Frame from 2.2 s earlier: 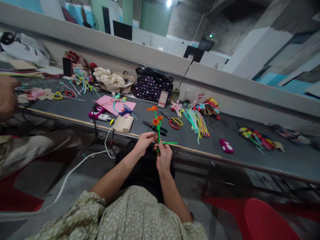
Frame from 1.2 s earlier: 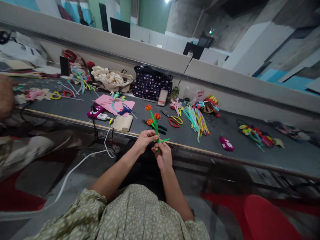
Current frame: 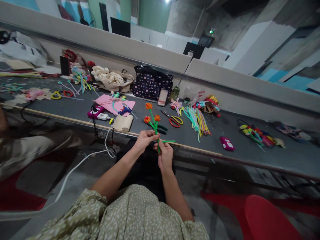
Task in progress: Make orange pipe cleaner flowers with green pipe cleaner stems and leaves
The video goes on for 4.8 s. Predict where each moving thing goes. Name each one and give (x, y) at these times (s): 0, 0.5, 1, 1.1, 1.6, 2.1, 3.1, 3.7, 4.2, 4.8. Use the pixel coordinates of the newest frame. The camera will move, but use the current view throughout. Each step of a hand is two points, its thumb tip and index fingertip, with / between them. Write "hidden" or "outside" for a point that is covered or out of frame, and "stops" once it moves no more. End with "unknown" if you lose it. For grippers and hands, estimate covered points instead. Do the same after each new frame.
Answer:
orange pipe cleaner flower sprig with green stem: (155, 127) (157, 128) (153, 131) (154, 133) (157, 142) (158, 143) (151, 129) (152, 130) stops
left hand: (160, 137)/(159, 137) (159, 136)/(157, 133) (155, 136)/(154, 136) (155, 138)/(155, 138) (158, 147)/(158, 145) (157, 151)/(157, 148) (152, 138)/(150, 137) (149, 136)/(151, 137) (154, 141)/(153, 140) (154, 142)/(154, 140)
right hand: (160, 141)/(159, 141) (159, 142)/(158, 142) (160, 146)/(159, 141) (162, 142)/(161, 139) (158, 140)/(159, 139) (161, 140)/(162, 138) (154, 149)/(156, 143) (154, 147)/(152, 145) stops

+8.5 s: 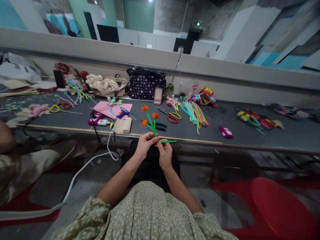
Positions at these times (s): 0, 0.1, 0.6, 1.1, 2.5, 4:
orange pipe cleaner flower sprig with green stem: (153, 128) (153, 128) (152, 127) (154, 127) (160, 83) (156, 81)
left hand: (158, 138)/(158, 136) (158, 138)/(156, 138) (158, 138)/(155, 138) (159, 139)/(156, 138) (165, 90)/(163, 91) (160, 86)/(159, 88)
right hand: (159, 142)/(159, 143) (159, 143)/(159, 144) (159, 143)/(158, 142) (158, 142)/(159, 142) (164, 98)/(164, 97) (161, 94)/(161, 91)

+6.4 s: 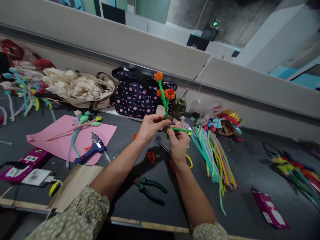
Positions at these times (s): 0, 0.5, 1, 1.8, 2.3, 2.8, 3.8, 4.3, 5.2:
left hand: (172, 122)/(170, 121) (173, 122)/(167, 123) (171, 120)/(166, 122) (169, 120)/(165, 119) (167, 119)/(164, 118) (169, 121)/(167, 121) (175, 124)/(172, 122) stops

